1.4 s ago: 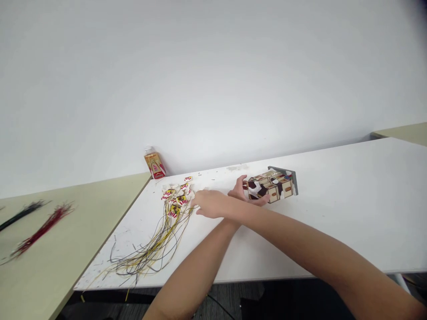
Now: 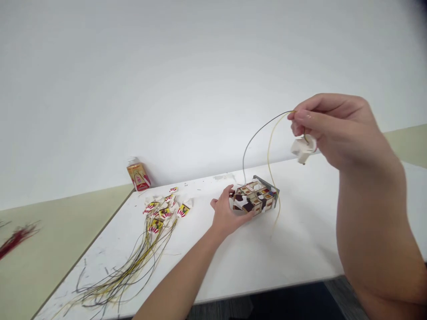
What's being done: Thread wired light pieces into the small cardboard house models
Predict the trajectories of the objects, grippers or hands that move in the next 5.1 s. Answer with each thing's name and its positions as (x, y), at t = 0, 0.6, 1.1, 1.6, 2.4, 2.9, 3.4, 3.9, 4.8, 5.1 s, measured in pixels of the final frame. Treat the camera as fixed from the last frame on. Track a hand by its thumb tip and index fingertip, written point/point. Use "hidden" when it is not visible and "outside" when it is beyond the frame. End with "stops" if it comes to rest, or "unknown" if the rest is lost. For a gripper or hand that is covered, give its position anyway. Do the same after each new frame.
yellow and red wired light piece: (304, 147) (339, 133) (327, 145) (313, 156) (299, 152) (302, 151) (306, 152) (311, 151) (296, 169) (290, 169)
right hand: (295, 117)/(294, 122) (326, 109)/(323, 116) (305, 125)/(308, 132) (287, 140)/(292, 147) (283, 138)/(285, 142) (289, 138)/(290, 141) (294, 138)/(295, 141) (296, 140)/(299, 142) (279, 173)/(279, 172) (274, 170)/(273, 171)

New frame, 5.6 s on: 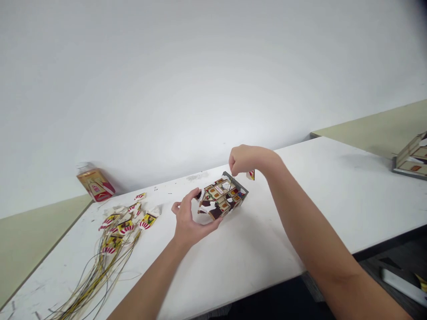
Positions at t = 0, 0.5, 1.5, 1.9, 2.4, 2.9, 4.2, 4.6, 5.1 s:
yellow and red wired light piece: (251, 174) (240, 184) (239, 182) (239, 181) (238, 181) (239, 182) (226, 174) (222, 177) (222, 183)
right hand: (238, 175)/(236, 175) (225, 189)/(223, 186) (237, 183)/(226, 174) (247, 193)/(236, 187) (244, 187)/(235, 183) (245, 193)/(236, 184) (230, 190)/(227, 174) (222, 193)/(219, 179) (231, 192)/(219, 183)

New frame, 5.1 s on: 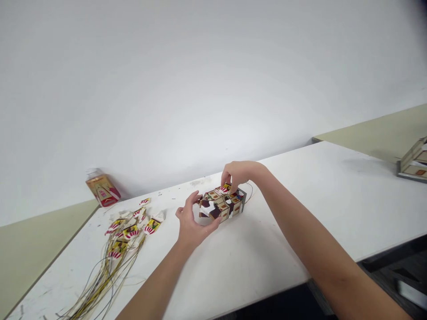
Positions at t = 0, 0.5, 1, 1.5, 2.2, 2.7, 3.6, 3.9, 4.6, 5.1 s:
left hand: (218, 217)/(199, 193) (218, 216)/(199, 192) (219, 217)/(199, 192) (219, 217)/(200, 193) (220, 223)/(208, 196) stops
right hand: (235, 196)/(223, 187) (234, 196)/(222, 187) (228, 193)/(222, 187) (229, 193)/(221, 189) (231, 198)/(223, 194) (230, 200)/(223, 194) (227, 195)/(223, 197) (230, 197)/(223, 193) (230, 188)/(235, 187) (230, 186)/(238, 188)

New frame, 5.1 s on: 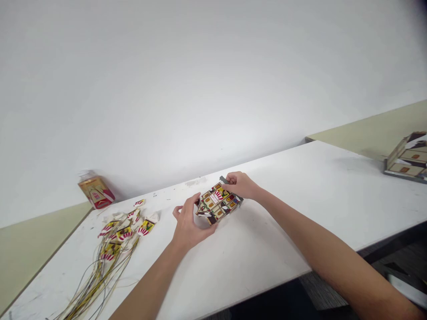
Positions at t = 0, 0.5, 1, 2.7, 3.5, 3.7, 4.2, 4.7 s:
small cardboard house model: (219, 202) (218, 201) (219, 202) outside stops
yellow and red wired light piece: (139, 203) (139, 203) (139, 203) (139, 203) (139, 203) (139, 204) (134, 199) (94, 169)
left hand: (214, 223)/(200, 195) (214, 222)/(200, 194) (214, 222)/(200, 196) (43, 265)/(55, 253) (143, 205)/(130, 214) (145, 206)/(133, 214) (134, 200)/(129, 202) (86, 174)/(84, 175)
right hand: (223, 186)/(232, 188) (216, 191)/(227, 188) (215, 193)/(226, 189) (225, 178)/(229, 176) stops

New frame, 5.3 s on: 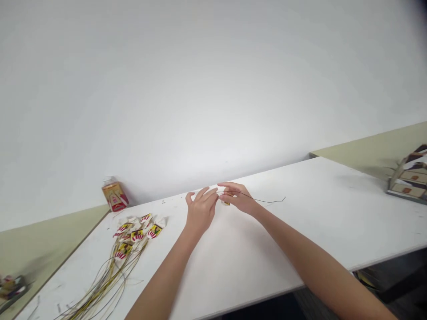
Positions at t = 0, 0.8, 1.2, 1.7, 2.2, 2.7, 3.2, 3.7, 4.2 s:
yellow and red wired light piece: (226, 200) (251, 214) (333, 194) (361, 195) (322, 196) (277, 197) (227, 199) (227, 196) (224, 196)
small cardboard house model: (411, 176) (411, 176) (411, 176) outside (283, 186) (206, 193) (209, 204) (202, 197) (201, 196)
left hand: (213, 198)/(218, 198) (223, 217)/(235, 213) (232, 222)/(239, 213) (230, 222)/(238, 213) (233, 226)/(239, 215) (222, 212)/(206, 195) (214, 208)/(215, 198) (200, 198)/(207, 195) (200, 197)/(206, 195)
right hand: (221, 196)/(218, 188) (286, 157)/(279, 169) (406, 174)/outside (393, 175)/(423, 177) unknown

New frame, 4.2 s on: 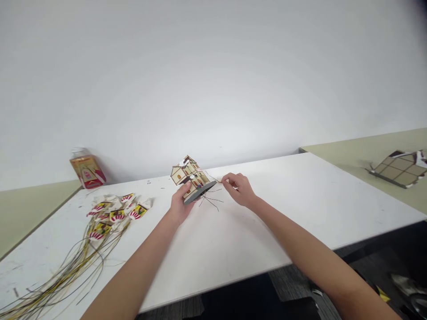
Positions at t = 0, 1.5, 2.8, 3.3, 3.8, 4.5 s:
yellow and red wired light piece: (218, 181) hidden (197, 174) (204, 169) (214, 176) (213, 182)
small cardboard house model: (192, 180) (201, 182) (184, 180) (183, 177) (193, 180) (194, 181)
left hand: (192, 180)/(198, 179) (197, 182)/(208, 180) (180, 177)/(186, 175) (173, 178)/(184, 172) (180, 180)/(196, 173) (191, 185)/(202, 179)
right hand: (225, 182)/(224, 186) (212, 201)/(216, 195) (238, 173)/(238, 168) (224, 186)/(222, 183) (223, 181)/(217, 170) (222, 185)/(218, 183)

